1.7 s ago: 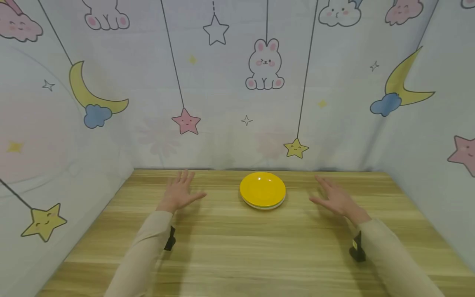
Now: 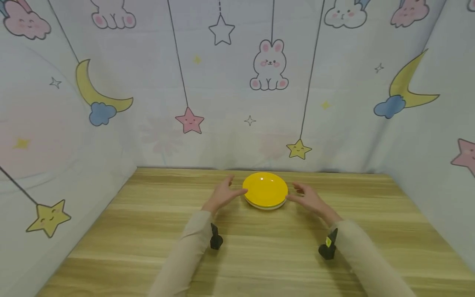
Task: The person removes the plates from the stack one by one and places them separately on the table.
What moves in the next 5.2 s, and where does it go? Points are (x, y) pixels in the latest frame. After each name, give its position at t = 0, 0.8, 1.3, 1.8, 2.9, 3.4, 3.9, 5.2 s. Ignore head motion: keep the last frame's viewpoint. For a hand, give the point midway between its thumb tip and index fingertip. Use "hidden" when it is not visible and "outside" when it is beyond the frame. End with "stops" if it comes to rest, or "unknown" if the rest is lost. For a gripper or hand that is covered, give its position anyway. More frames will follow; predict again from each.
yellow plate: (265, 189) (265, 189) (265, 188) (266, 189) (275, 189) (278, 189) (287, 190) (316, 191)
left hand: (236, 182) (246, 187) stops
right hand: (285, 188) (276, 188) (276, 188) (279, 187) (289, 186) (293, 185) (301, 186) (330, 194)

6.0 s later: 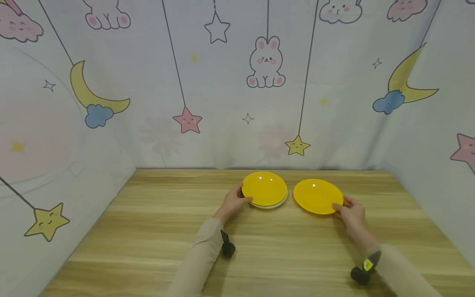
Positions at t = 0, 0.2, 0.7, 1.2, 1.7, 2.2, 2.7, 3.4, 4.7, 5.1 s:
right hand: (332, 200) (333, 201) (333, 202) (334, 203) (335, 198) (319, 187) (300, 183) (280, 185) stops

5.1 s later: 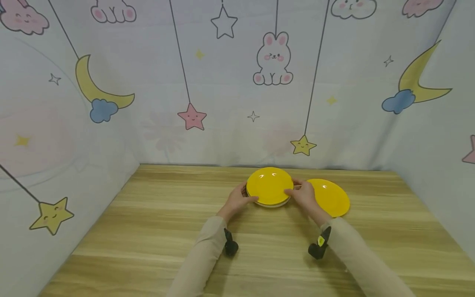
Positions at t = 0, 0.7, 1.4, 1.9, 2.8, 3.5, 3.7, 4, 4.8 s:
yellow plate: (270, 186) (274, 185) (300, 180) (332, 179) (365, 187) (378, 194) (381, 196) (381, 199) (378, 199)
right hand: (284, 184) (287, 182) (316, 180) (347, 182) (380, 194) (394, 203) (396, 205) (396, 208) (393, 209)

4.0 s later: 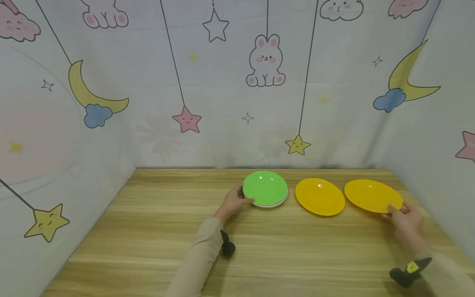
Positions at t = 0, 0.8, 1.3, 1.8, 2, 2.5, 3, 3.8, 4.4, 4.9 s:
right hand: (389, 205) (386, 205) (388, 208) (387, 209) (387, 209) (392, 201) (362, 189) (318, 180) (290, 185) (280, 188)

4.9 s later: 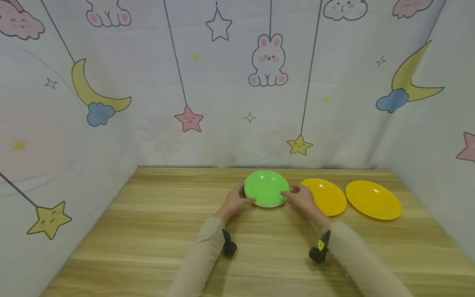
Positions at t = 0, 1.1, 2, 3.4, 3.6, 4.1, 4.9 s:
green plate: (266, 188) (268, 188) (271, 187) (290, 193) (292, 195) (300, 204) (316, 218)
right hand: (282, 188) (279, 190) (284, 186) (304, 193) (307, 195) (315, 204) (332, 218)

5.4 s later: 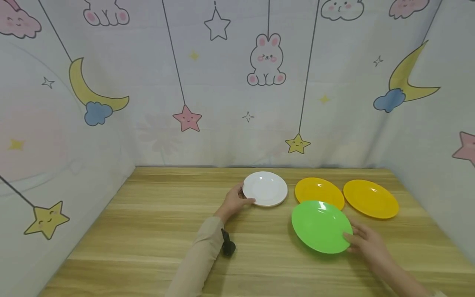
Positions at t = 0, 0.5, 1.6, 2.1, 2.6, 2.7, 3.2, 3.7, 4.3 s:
green plate: (322, 227) (332, 237) (339, 245) stops
right hand: (340, 225) (348, 233) (356, 243) (354, 244) (358, 241) (359, 238) (340, 212) (300, 198) (280, 191)

